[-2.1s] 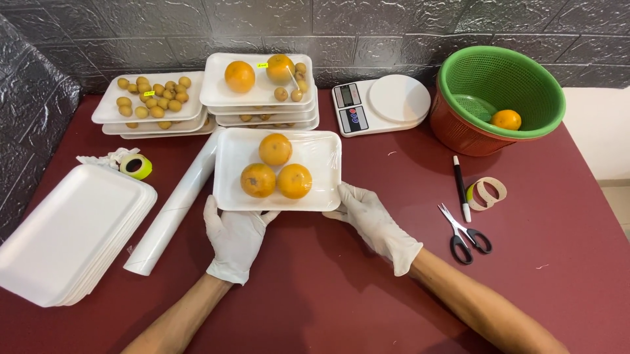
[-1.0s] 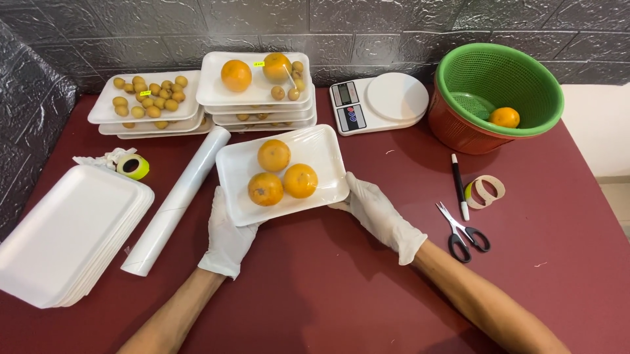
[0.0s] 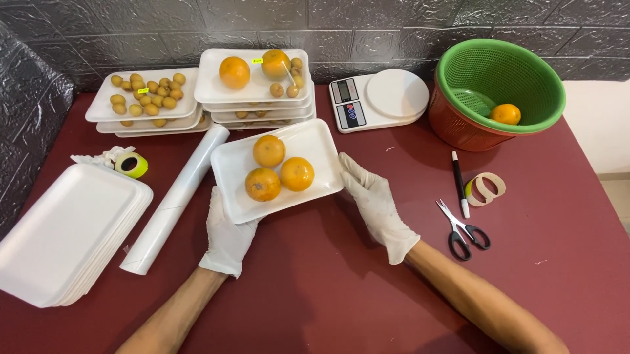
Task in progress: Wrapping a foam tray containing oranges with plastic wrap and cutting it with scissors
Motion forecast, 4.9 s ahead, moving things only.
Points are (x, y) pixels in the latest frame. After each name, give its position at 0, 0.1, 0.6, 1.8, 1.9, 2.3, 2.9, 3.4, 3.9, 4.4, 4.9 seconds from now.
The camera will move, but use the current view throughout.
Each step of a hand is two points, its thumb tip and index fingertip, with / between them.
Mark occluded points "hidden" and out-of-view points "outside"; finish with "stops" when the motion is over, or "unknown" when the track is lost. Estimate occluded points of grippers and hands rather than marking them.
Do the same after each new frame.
wrapped foam tray with three oranges: (279, 171) (279, 172) (279, 170) (315, 185) (317, 187) (317, 183) (322, 198) stops
left hand: (215, 182)/(234, 172) (215, 182)/(235, 171) (215, 182)/(238, 171) (255, 206)/(265, 190) (253, 194)/(273, 186) (252, 185)/(270, 180) (264, 198)/(268, 200) (260, 220)/(264, 201) (248, 213)/(265, 199) stops
right hand: (342, 173)/(343, 155) (340, 173)/(341, 156) (353, 153)/(343, 149) (377, 160)/(363, 168) (374, 158)/(361, 166) (367, 159)/(356, 163) (360, 155)/(364, 165) (353, 156)/(337, 142) (343, 159)/(325, 146) (343, 163)/(324, 158) (356, 150)/(354, 136)

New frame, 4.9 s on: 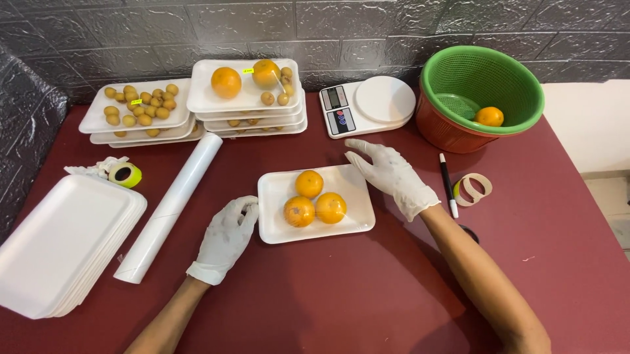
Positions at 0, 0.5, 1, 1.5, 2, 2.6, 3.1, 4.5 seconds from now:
left hand: (242, 214)/(253, 203) (255, 208)/(256, 199) (260, 210)/(262, 199) (261, 210)/(264, 197) (268, 222)/(267, 210) (260, 216)/(261, 210) (269, 214)/(265, 209) (253, 200)/(257, 213)
right hand: (345, 155)/(343, 142) (358, 169)/(357, 154) (357, 161)/(364, 155) (364, 168)/(363, 165) (365, 172)/(365, 165) (362, 169)/(364, 168) (359, 171)/(363, 169) (359, 165)/(361, 169)

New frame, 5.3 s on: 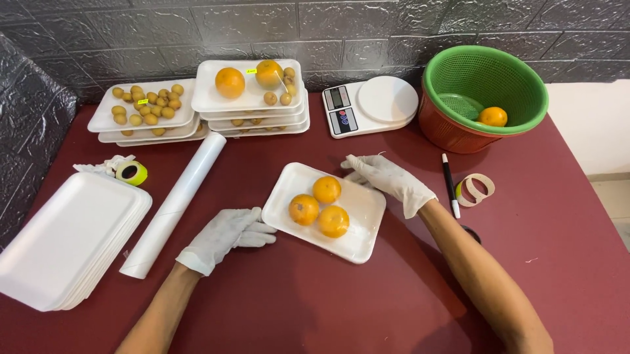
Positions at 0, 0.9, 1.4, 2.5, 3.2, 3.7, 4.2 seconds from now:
wrapped foam tray with three oranges: (324, 211) (323, 218) (323, 220) (323, 219) (327, 225) stops
left hand: (260, 204)/(269, 216) (259, 197)/(272, 201) (259, 205)/(278, 221) (249, 193)/(261, 187) (267, 196)/(267, 179) (265, 195)/(271, 189) (271, 197)/(273, 186)
right hand: (346, 155)/(342, 165) (339, 159)/(336, 164) (340, 160)/(340, 165) (342, 152)/(336, 147) (331, 163)/(329, 154) (334, 162)/(328, 156) (334, 167)/(332, 163)

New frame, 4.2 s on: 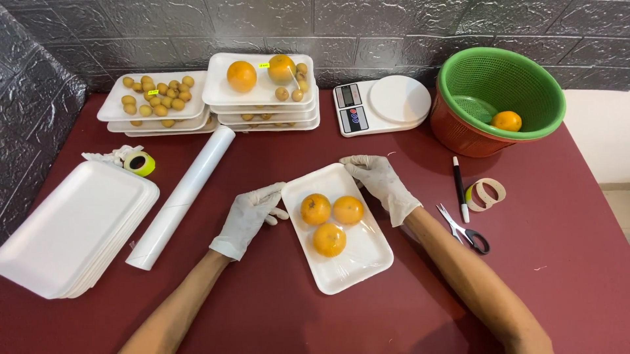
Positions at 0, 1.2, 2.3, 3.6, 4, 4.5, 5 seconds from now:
wrapped foam tray with three oranges: (336, 227) (336, 232) (294, 202) (298, 186) (298, 187) (304, 186) (307, 188)
left hand: (280, 194)/(282, 182) (283, 196)/(281, 183) (239, 180)/(236, 168) (239, 184)/(239, 178) (239, 185)/(241, 184) (252, 190)/(245, 187) (252, 192)/(248, 186)
right hand: (344, 165)/(341, 161) (346, 159)/(333, 163) (352, 189)/(356, 177) (354, 166)/(355, 159) (357, 164)/(358, 158) (354, 165)/(358, 163) (357, 162)/(363, 159)

